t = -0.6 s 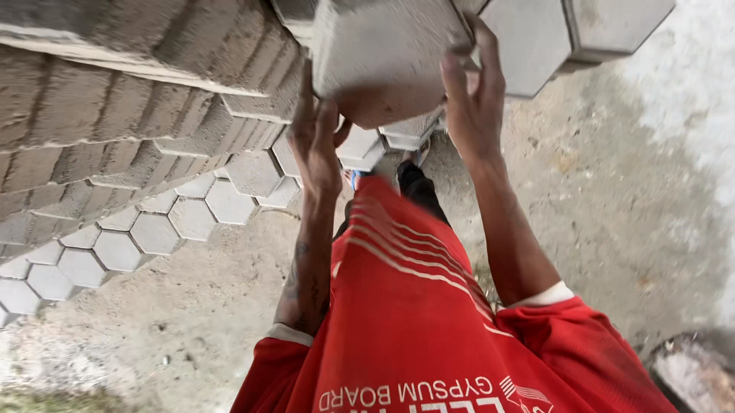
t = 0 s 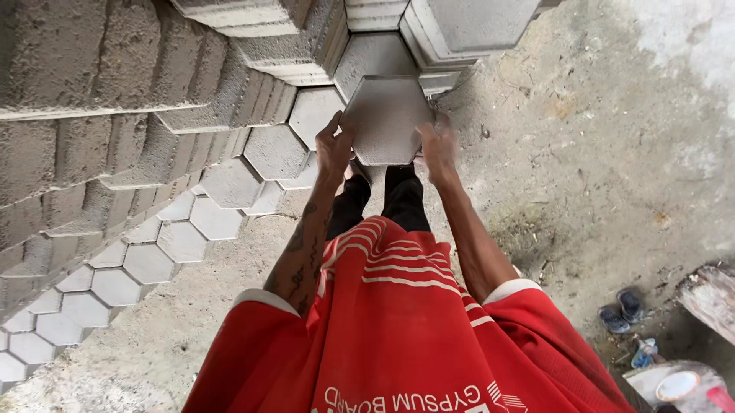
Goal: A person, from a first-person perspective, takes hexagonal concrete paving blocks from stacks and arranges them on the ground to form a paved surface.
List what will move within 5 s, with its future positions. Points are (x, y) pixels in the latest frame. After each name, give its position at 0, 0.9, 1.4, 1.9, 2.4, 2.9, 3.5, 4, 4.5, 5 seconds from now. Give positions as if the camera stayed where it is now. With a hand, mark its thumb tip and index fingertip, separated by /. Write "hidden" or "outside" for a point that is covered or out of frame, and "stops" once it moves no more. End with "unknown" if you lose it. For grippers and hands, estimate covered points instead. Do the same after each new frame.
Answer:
gray hexagonal concrete paving block: (386, 119) (373, 69) (375, 66) (358, 78) (358, 78) (358, 78) (358, 78) (358, 78) (358, 78) hidden
gray hexagonal concrete paving block: (243, 7) (243, 7) (243, 7) (243, 7) (243, 7) outside outside (332, 78) (375, 95) (376, 75)
left hand: (351, 131)/(340, 114) (338, 97)/(342, 89) (342, 94)/(340, 88) (280, 101)/(290, 95) (195, 57)/(189, 34) (207, 48)/(201, 28) (234, 83)/(223, 55) (279, 112)/(264, 97) (341, 91)/(332, 84) (337, 107)/(339, 98)
right hand: (418, 121)/(432, 113) (412, 80)/(404, 92) (416, 72)/(411, 81) (356, 70)/(376, 53) outside outside outside (388, 72)/(401, 47) (414, 99)/(431, 90) (413, 102)/(415, 106)

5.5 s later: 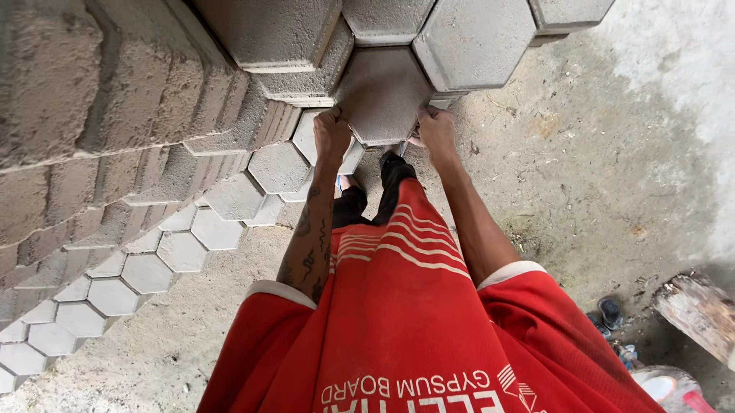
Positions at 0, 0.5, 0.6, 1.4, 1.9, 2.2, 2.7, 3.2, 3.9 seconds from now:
gray hexagonal concrete paving block: (384, 94) (364, 131) (364, 131) (364, 131) (364, 131) (364, 131) (364, 131) hidden hidden
gray hexagonal concrete paving block: (271, 28) (271, 28) (271, 28) (283, 40) (315, 53) (350, 87) (396, 142) (392, 118) (393, 97)
left hand: (342, 117)/(342, 112) (316, 119)/(317, 111) (289, 115)/(296, 106) (288, 116)/(296, 100) (281, 112)/(270, 100) (303, 103)/(282, 89) (357, 143)/(343, 129) (359, 141)/(359, 146) (354, 121)/(342, 112)
right hand: (422, 112)/(422, 112) (381, 63)/(403, 23) (340, 11)/outside outside (343, 10)/outside (401, 93)/(394, 54) (433, 145)/(443, 126) (426, 141)/(422, 141) (440, 107)/(430, 120)

